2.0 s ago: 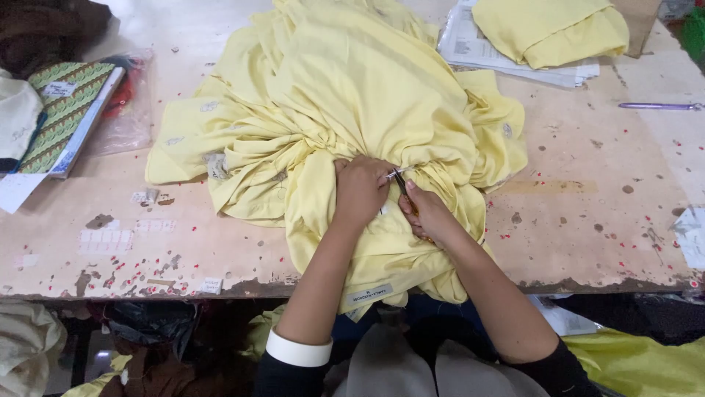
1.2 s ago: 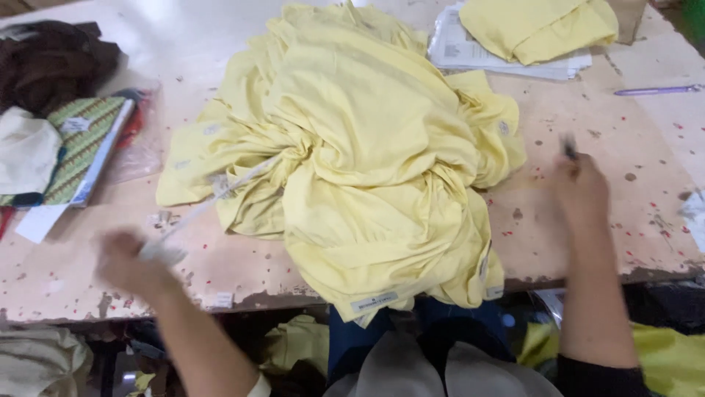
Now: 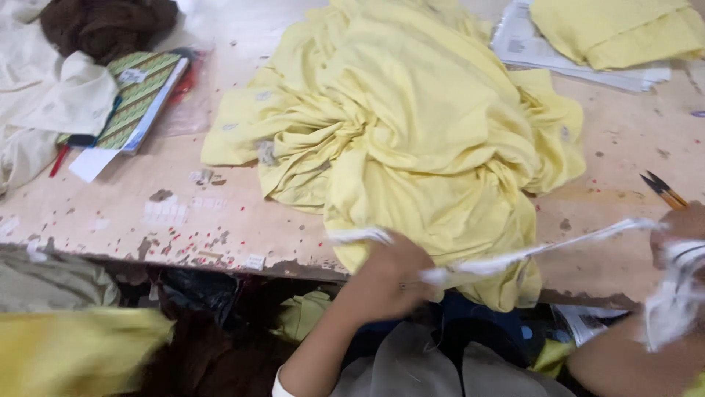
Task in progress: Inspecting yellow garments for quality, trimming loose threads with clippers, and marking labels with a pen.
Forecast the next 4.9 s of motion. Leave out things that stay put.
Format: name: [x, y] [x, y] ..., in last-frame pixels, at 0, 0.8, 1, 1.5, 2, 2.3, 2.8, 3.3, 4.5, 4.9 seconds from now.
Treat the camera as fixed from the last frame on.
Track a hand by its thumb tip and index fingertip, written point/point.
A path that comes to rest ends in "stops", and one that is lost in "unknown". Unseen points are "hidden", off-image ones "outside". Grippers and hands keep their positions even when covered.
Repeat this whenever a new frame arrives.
orange thread clippers: [668, 193] [668, 193] [668, 193] [668, 193] [668, 193] [668, 193] [668, 193] [674, 196] [630, 101] [630, 101]
white fabric tie strip: [551, 246] [437, 202] [430, 151] [543, 71] [668, 128] stops
pile of yellow garments: [408, 138] [415, 80] [412, 36] [378, 21] stops
yellow embroidered garment: hidden hidden hidden [424, 56] [423, 58] [454, 19] [455, 172] [417, 177] [419, 268] [391, 301]
left hand: [435, 289]/[434, 271] [417, 173]/[408, 130] [415, 127]/[408, 92] [384, 112]/[374, 99] [383, 115]/[369, 100] [388, 117]/[346, 97] [343, 169]/[313, 147] [334, 199]/[313, 183] [303, 268]/[318, 232] [258, 295]/[261, 270]
right hand: [457, 303]/[441, 273] [443, 179]/[436, 142] [445, 123]/[438, 91] [602, 58]/[606, 33] [453, 96]/[453, 85] [435, 85]/[421, 73] [557, 92]/[547, 91] [669, 206]/[684, 214] [439, 198]/[412, 203] [484, 208]/[474, 190]

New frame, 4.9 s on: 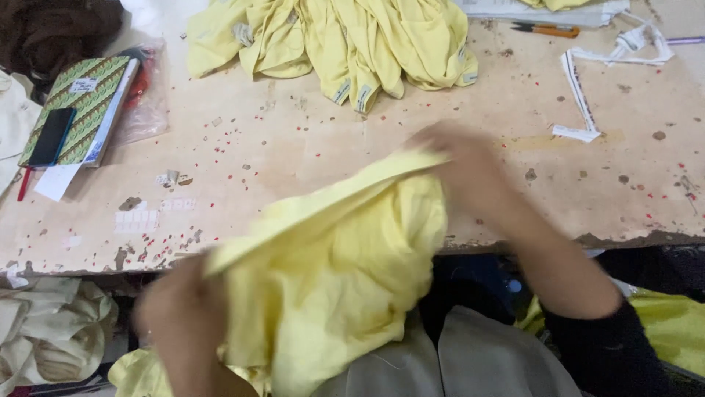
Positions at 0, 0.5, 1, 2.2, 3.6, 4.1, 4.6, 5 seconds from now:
yellow embroidered garment: [336, 265] [432, 252] [429, 230] [429, 254] [463, 194] [441, 208] [445, 206] [448, 209]
left hand: [209, 279]/[208, 254] [261, 196]/[266, 203] [295, 169]/[300, 168] [264, 173]/[280, 178] [324, 157]/[323, 155] [364, 223]/[345, 180] [368, 230]/[346, 178] [388, 194]/[382, 170]
right hand: [421, 162]/[411, 145] [598, 192]/[600, 178] [547, 145]/[543, 146] [616, 175]/[609, 183] [635, 69]/[660, 44] [469, 202]/[483, 142] stops

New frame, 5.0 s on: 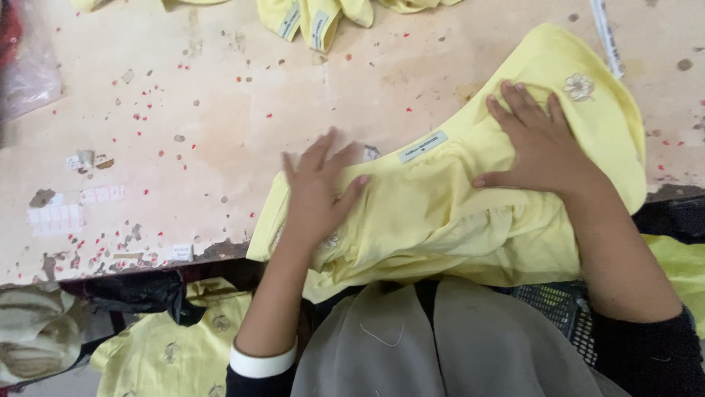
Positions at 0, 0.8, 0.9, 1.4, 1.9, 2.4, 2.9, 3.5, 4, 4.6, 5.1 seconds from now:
orange thread clippers: hidden outside outside outside [591, 92] [532, 131] [464, 174] [457, 214] [452, 222] [449, 221] [433, 241]
yellow embroidered garment: [446, 204] [440, 191] [439, 185] [448, 193] [455, 207] [456, 152] [455, 148] [461, 163] [471, 159] stops
left hand: [366, 180]/[355, 146] [365, 162]/[372, 142] [362, 160]/[370, 141] [375, 164]/[370, 145] [389, 171]/[386, 165] [375, 150]/[386, 150] [392, 203]/[399, 209] [400, 230]/[404, 230] [394, 222]/[403, 234] [396, 215]/[397, 219] [400, 227]/[395, 225]
right hand: [473, 183]/[490, 95] outside outside outside [564, 108]/[581, 87] outside [422, 178]/[420, 173] [416, 237]/[421, 226] [414, 230]/[431, 228] [414, 226]/[420, 224] [426, 241]/[439, 245]

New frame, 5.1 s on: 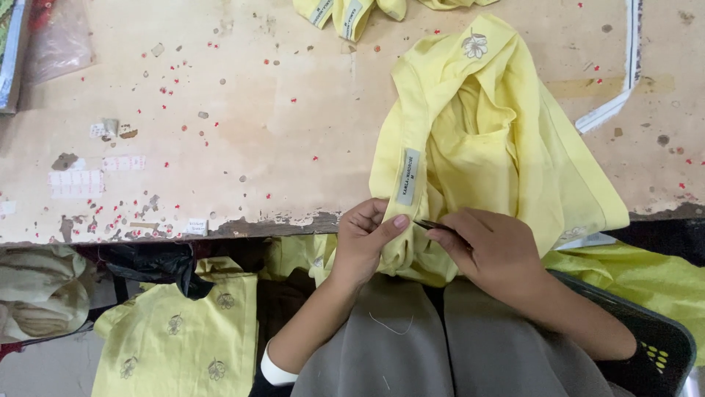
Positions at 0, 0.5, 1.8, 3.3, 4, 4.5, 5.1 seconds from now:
orange thread clippers: [443, 229] [446, 233] [442, 230] [461, 234] [454, 240] [457, 243] [457, 245]
left hand: [411, 214]/[406, 212] [412, 216]/[407, 214] [421, 214]/[416, 212] [414, 218]/[420, 234] [405, 220]/[408, 240] [407, 222]/[408, 242] [410, 223]/[410, 251]
right hand: [435, 229]/[447, 235] [436, 231]/[447, 231] [445, 210]/[442, 248] [427, 239]/[439, 242] [445, 237]/[454, 240] stops

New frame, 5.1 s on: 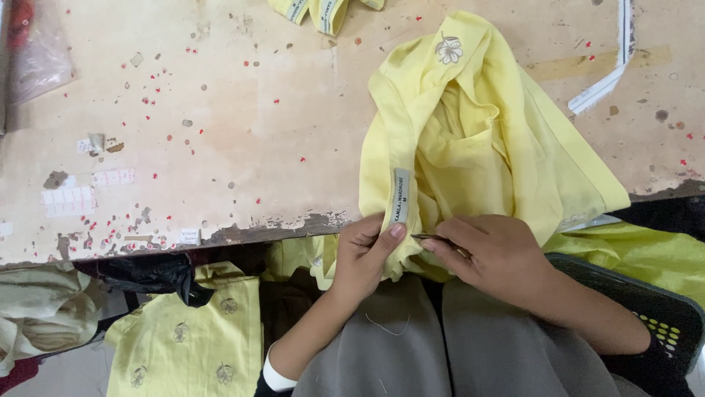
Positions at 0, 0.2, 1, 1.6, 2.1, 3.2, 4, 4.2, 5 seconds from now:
left hand: [397, 222]/[399, 250] [398, 221]/[401, 247] [397, 221]/[400, 236] [387, 215]/[392, 231] [385, 214]/[392, 232] [392, 215]/[397, 232] [393, 216]/[399, 234] [394, 216]/[398, 235] [399, 220]/[399, 240]
right hand: [430, 239]/[441, 241] [428, 240]/[437, 242] [422, 255]/[433, 229] [424, 240]/[433, 240] [424, 242]/[431, 242] [423, 238]/[430, 238] [426, 243]/[434, 243] stops

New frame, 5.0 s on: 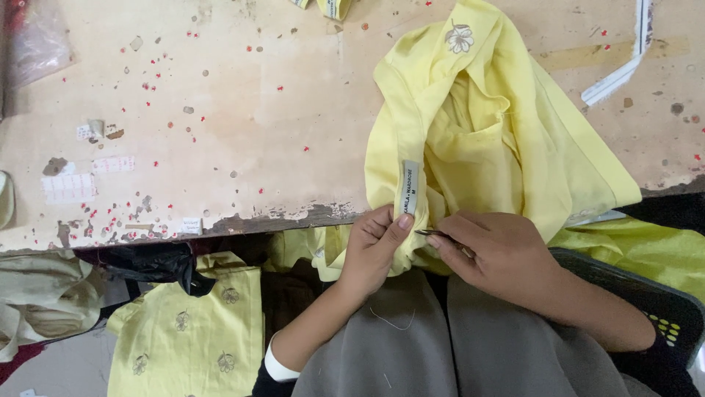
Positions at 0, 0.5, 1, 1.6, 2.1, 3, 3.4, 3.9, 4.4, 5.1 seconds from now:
orange thread clippers: [447, 239] [445, 240] [460, 236] [465, 213] [466, 211] [475, 197] [453, 183] [457, 240] stops
yellow embroidered garment: [483, 143] [484, 144] [484, 144] [485, 147] [488, 149] [487, 155] [490, 154] [485, 158] stops
left hand: [405, 210]/[405, 231] [404, 214]/[399, 233] [399, 212]/[398, 232] [419, 230]/[389, 203] [405, 224]/[406, 216] [409, 225]/[416, 224] [408, 235]/[425, 239] [408, 229]/[419, 225] stops
right hand: [437, 234]/[442, 233] [433, 236]/[439, 239] [437, 237]/[444, 239] [414, 209]/[446, 230] [425, 213]/[427, 189] [431, 213]/[436, 189] [435, 210]/[433, 174] [445, 239]/[447, 241] stops

